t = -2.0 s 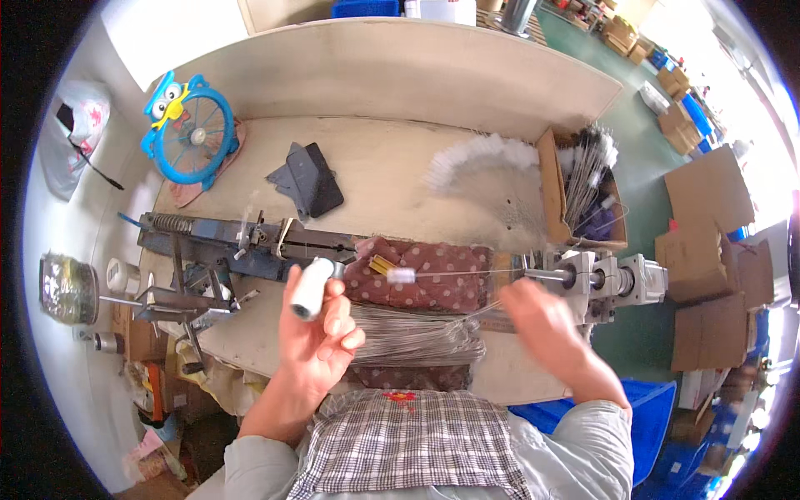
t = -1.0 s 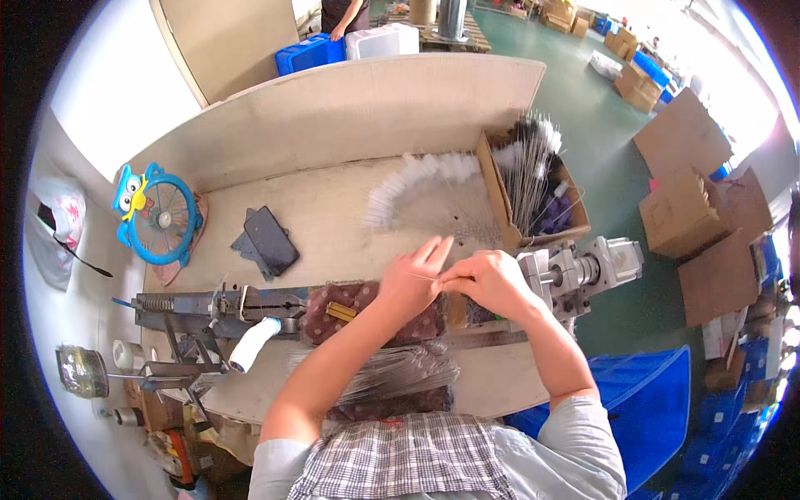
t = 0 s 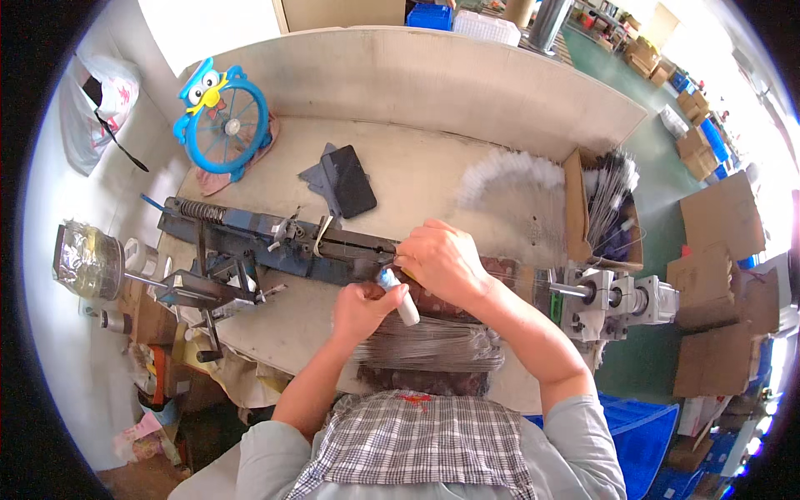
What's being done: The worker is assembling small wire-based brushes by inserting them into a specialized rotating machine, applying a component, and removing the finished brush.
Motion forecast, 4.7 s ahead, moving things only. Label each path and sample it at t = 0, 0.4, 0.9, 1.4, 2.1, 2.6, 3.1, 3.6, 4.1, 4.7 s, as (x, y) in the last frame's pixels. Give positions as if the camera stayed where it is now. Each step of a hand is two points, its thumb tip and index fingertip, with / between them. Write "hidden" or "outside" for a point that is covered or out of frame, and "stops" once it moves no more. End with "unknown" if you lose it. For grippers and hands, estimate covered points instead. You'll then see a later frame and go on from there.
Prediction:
small yellow comb tool: (410, 274) (410, 274) (418, 292) (446, 275) (469, 285) (430, 260) (425, 260) (421, 261) hidden hidden
tuft of white bristles: hidden hidden hidden (308, 300) (448, 265) (409, 263) (411, 264) stops
left hand: (400, 289)/(388, 306) (404, 299)/(399, 299) (266, 299)/(278, 301) (316, 304)/(319, 305) (429, 272)/(435, 273) (410, 267)/(422, 273) (385, 263)/(409, 262) (407, 267)/(411, 265) (409, 268)/(415, 259) (411, 268)/(415, 260)
right hand: (405, 265)/(408, 260) (423, 299)/(419, 283) (426, 298)/(424, 282) (459, 280)/(459, 266) (483, 286)/(482, 273) (432, 259)/(431, 254) (414, 273)/(418, 250) (433, 278)/(431, 262) stops

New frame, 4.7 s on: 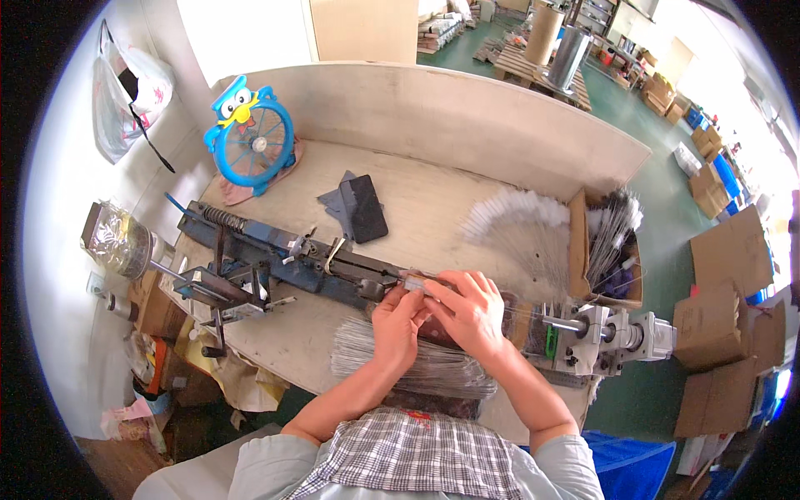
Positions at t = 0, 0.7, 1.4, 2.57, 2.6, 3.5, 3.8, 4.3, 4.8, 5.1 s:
wire brush stem: hidden hidden hidden hidden hidden (578, 216) (532, 273) (489, 308) (475, 304) (475, 303)
tuft of white bristles: (414, 284) (416, 286) (434, 290) (434, 290) (434, 290) (434, 290) (438, 308) hidden hidden hidden
left hand: (415, 292)/(419, 285) (408, 290)/(415, 287) (380, 288)/(415, 283) (246, 338)/(253, 334) (261, 335)/(268, 330) (429, 329)/(446, 351) (517, 311)/(519, 300) (461, 327)/(468, 315) (347, 298)/(370, 314) (407, 316)/(390, 327)
right hand: (435, 302)/(435, 284) (430, 300)/(428, 284) (448, 308)/(450, 300) (477, 350)/(479, 347) (478, 350)/(479, 346) (582, 293)/(578, 275) (551, 287)/(549, 274) (505, 313)/(508, 310) (405, 287)/(408, 286) (410, 288)/(413, 285)

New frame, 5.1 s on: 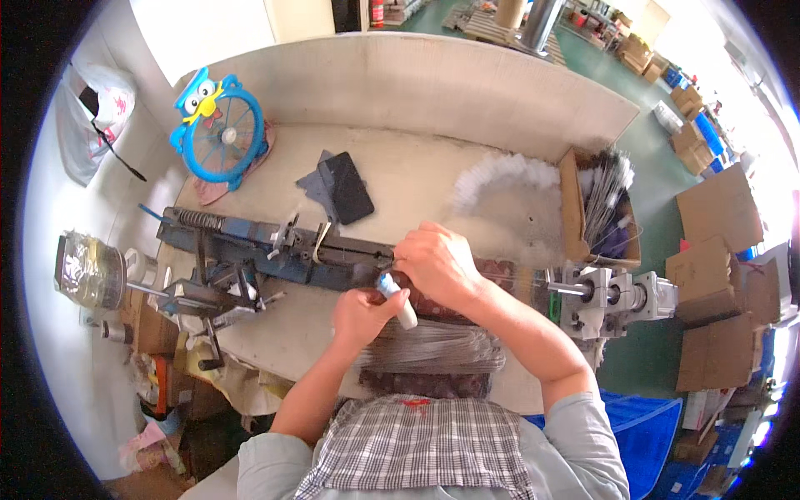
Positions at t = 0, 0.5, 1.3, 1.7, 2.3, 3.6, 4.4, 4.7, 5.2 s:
small yellow comb tool: (413, 271) (411, 270) (422, 301) (451, 261) (461, 273) hidden hidden hidden hidden
tuft of white bristles: hidden hidden (260, 306) (425, 276) (428, 262) (417, 262) (406, 265) stops
left hand: (404, 295)/(387, 308) (395, 305)/(388, 301) (264, 309)/(269, 309) (417, 286)/(424, 288) (428, 273)/(433, 274) (401, 270)/(409, 264) (404, 270)/(409, 261) (406, 268)/(412, 259) (399, 269)/(407, 265)
right hand: (404, 267)/(406, 262) (411, 282)/(410, 268) (439, 302)/(431, 289) (466, 267)/(466, 256) (475, 271)/(471, 263) (422, 276)/(421, 256) (432, 277)/(426, 261) (433, 277)/(431, 262) (425, 276)/(423, 260)

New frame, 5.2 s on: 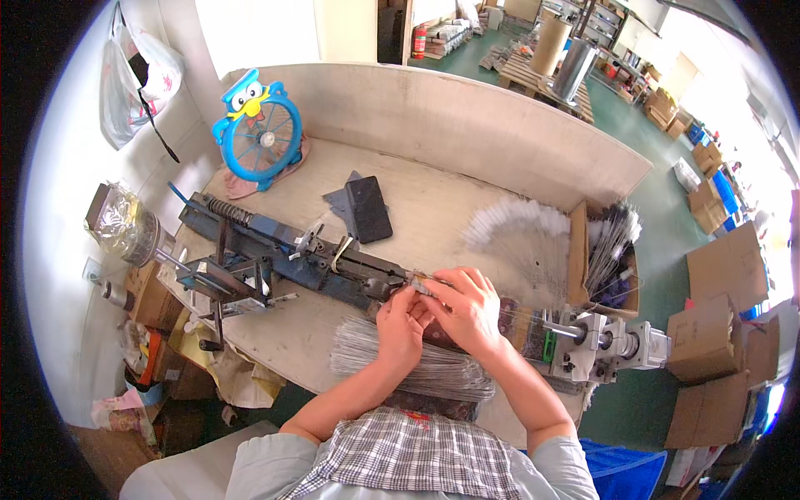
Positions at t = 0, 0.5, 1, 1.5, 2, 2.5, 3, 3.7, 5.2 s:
white-wrapped lever handle: (396, 312) (396, 312) (396, 312) (396, 312) (396, 312) (396, 312) (396, 312) (355, 301) (345, 300)
wire brush stem: hidden hidden hidden hidden hidden hidden hidden (445, 358) (479, 307)
tuft of white bristles: (420, 285) (427, 285) (423, 283) (428, 285) (440, 288) (440, 288) (440, 288) (440, 288) hidden
black crank handle: (210, 345) (210, 345) (210, 345) (210, 345) (210, 345) (212, 329) (214, 344) stops
left hand: (410, 290)/(417, 288) (416, 291)/(423, 285) (419, 291)/(423, 283) (413, 290)/(423, 283) (393, 292)/(420, 288) (210, 326)/(216, 325) (273, 327)/(281, 320) (358, 296)/(388, 319) (360, 309)/(377, 319)
right hand: (432, 300)/(433, 285) (439, 301)/(443, 289) (438, 302)/(439, 287) (446, 302)/(452, 286) (457, 310)/(457, 298) (458, 355)/(458, 349) (471, 353)/(473, 351) (498, 365)/(493, 351) (406, 289)/(409, 285)

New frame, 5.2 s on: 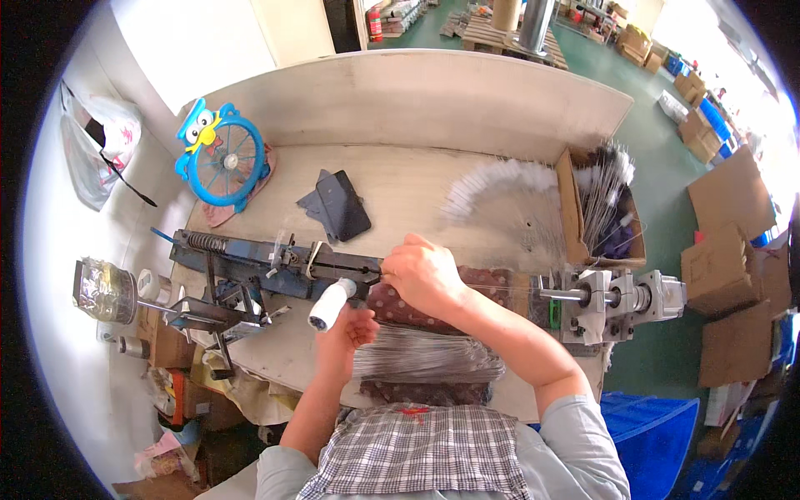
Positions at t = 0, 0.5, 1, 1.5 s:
white-wrapped lever handle: (331, 304) (393, 313) (380, 307) (387, 312)
left hand: (347, 309)/(367, 316) (399, 305)/(394, 314) (390, 315)/(375, 308) (271, 317)/(281, 320)
right hand: (389, 280)/(391, 275) (404, 286)/(401, 279) (411, 303)/(412, 297) (425, 314)/(429, 303)

